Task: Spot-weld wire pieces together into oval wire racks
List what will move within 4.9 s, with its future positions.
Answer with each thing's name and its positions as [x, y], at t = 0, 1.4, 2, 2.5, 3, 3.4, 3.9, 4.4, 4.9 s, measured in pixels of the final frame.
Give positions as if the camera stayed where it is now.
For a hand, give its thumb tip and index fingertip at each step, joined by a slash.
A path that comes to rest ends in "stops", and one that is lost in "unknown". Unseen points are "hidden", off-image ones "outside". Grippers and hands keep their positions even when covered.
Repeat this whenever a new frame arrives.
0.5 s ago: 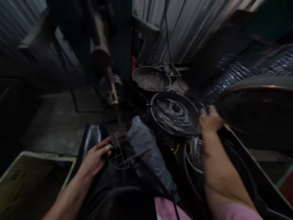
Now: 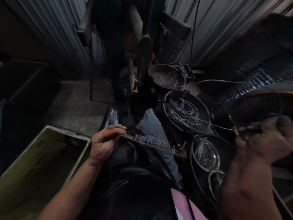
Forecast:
oval wire rack frame: [151, 142] [135, 151] [141, 134] stops
oval wire ring: [231, 105] [191, 122] [154, 129] [140, 131] stops
left hand: [122, 136]/[124, 132] [112, 141]/[113, 132] [122, 138]/[124, 128] [119, 132]/[122, 128] [121, 136]/[122, 128] [122, 136]/[123, 128] [124, 137]/[123, 127] [124, 138]/[121, 125] [131, 147]/[121, 124]
right hand: [268, 119]/[264, 125] [216, 134]/[218, 138] [174, 123]/[174, 122] [159, 123]/[159, 124] [161, 128]/[162, 126] [160, 123]/[159, 121] [159, 126]/[159, 123] [160, 127]/[159, 124] [160, 139]/[160, 123]

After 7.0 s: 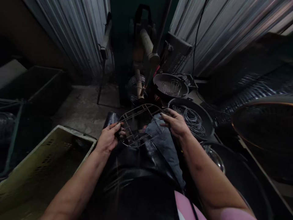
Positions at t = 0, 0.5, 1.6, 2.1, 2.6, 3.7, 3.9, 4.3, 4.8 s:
oval wire rack frame: [142, 125] [156, 126] [147, 130] [145, 123] [141, 124] [142, 123] [142, 123] [143, 121] [144, 110]
oval wire ring: [142, 125] [156, 126] [147, 131] [145, 124] [141, 124] [142, 124] [142, 124] [143, 122] [144, 110]
short wire crosspiece: hidden hidden hidden hidden hidden [144, 120] [145, 121] [145, 119] [145, 107]
right hand: [161, 116]/[161, 112] [160, 122]/[152, 116] [207, 155]/[207, 157] unknown

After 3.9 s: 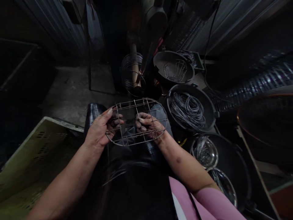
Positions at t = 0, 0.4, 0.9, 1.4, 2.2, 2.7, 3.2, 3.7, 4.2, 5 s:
oval wire rack frame: [136, 122] [137, 120] [138, 106] [138, 103] [139, 95] [143, 101] [145, 106] [154, 112] [144, 113] [144, 105]
oval wire ring: [136, 123] [137, 121] [138, 106] [138, 103] [139, 95] [143, 102] [145, 107] [154, 113] [144, 114] [144, 106]
short wire crosspiece: [139, 120] [140, 118] [140, 102] [141, 99] [143, 91] [148, 97] [152, 102] [158, 110] [148, 111] [147, 103]
short wire crosspiece: hidden hidden hidden hidden hidden hidden hidden hidden [141, 111] [140, 102]
left hand: [112, 112]/[116, 109] [113, 110]/[116, 106] [115, 95]/[116, 91] [116, 91]/[117, 87] [118, 83]/[120, 79] unknown
right hand: [141, 120]/[139, 119] [141, 119]/[139, 118] [142, 105]/[140, 104] [142, 102]/[141, 101] [145, 91]/[144, 92] [181, 117]/[180, 117] [210, 145]/[210, 144] [157, 122]/[154, 120] [141, 109]/[140, 108] [142, 103]/[140, 103]

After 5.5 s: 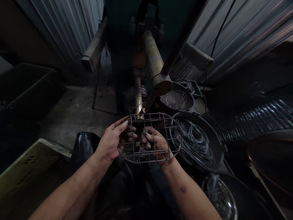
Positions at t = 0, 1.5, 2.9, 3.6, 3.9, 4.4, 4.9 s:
oval wire rack frame: [149, 138] [134, 176] [143, 134] [144, 136] [144, 137] [146, 141] [148, 137]
oval wire ring: [149, 139] [134, 176] [143, 135] [144, 137] [144, 138] [146, 141] [148, 138]
short wire crosspiece: [153, 136] hidden [138, 134] [139, 135] [140, 136] [143, 139] [144, 137]
short wire crosspiece: [146, 134] hidden [145, 134] [146, 135] [147, 137] [150, 140] [152, 137]
left hand: [128, 124]/[129, 118] [132, 172]/[136, 160] [117, 120]/[118, 118] [117, 121]/[118, 119] [118, 122]/[119, 121] [122, 124]/[123, 122] [122, 122]/[124, 120]
right hand: [147, 136]/[145, 133] [160, 154]/[158, 146] [145, 124]/[145, 123] [146, 125]/[147, 125] [147, 126]/[147, 126] [143, 129]/[145, 129] [144, 125]/[145, 125]

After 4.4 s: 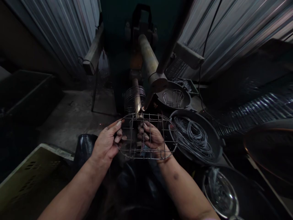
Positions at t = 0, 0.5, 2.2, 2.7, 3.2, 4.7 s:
oval wire rack frame: [146, 137] [148, 134] [153, 177] [143, 143] [140, 144] [147, 125]
oval wire ring: [146, 137] [148, 134] [153, 177] [143, 144] [140, 145] [147, 125]
left hand: [123, 123]/[124, 121] [123, 120]/[124, 119] [144, 187]/[144, 176] [132, 166]/[134, 157] [128, 167]/[131, 159] [146, 140]/[145, 133]

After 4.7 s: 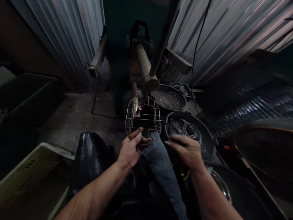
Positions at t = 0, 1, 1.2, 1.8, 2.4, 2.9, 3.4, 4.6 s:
oval wire rack frame: [143, 121] [140, 117] [139, 114] [137, 113] [140, 113] [140, 110] [141, 127] [139, 180]
oval wire ring: [143, 122] [140, 117] [139, 114] [137, 113] [140, 113] [140, 111] [141, 128] [139, 181]
small wire piece: hidden [139, 116] [138, 114] [137, 111] [140, 111] hidden hidden [139, 175]
left hand: [142, 134]/[142, 129] [140, 136]/[141, 132] [139, 133]/[142, 130] [140, 127]/[142, 124] [139, 125]/[140, 121] [139, 121]/[139, 118] [132, 140]/[135, 136] [119, 162]/[119, 163]
right hand: [167, 142]/[167, 139] [142, 121]/[139, 121] [141, 119]/[138, 119] [141, 115]/[138, 115] [157, 109]/[159, 105] [155, 109]/[157, 108] [170, 119]/[170, 118] [161, 164]/[163, 163]

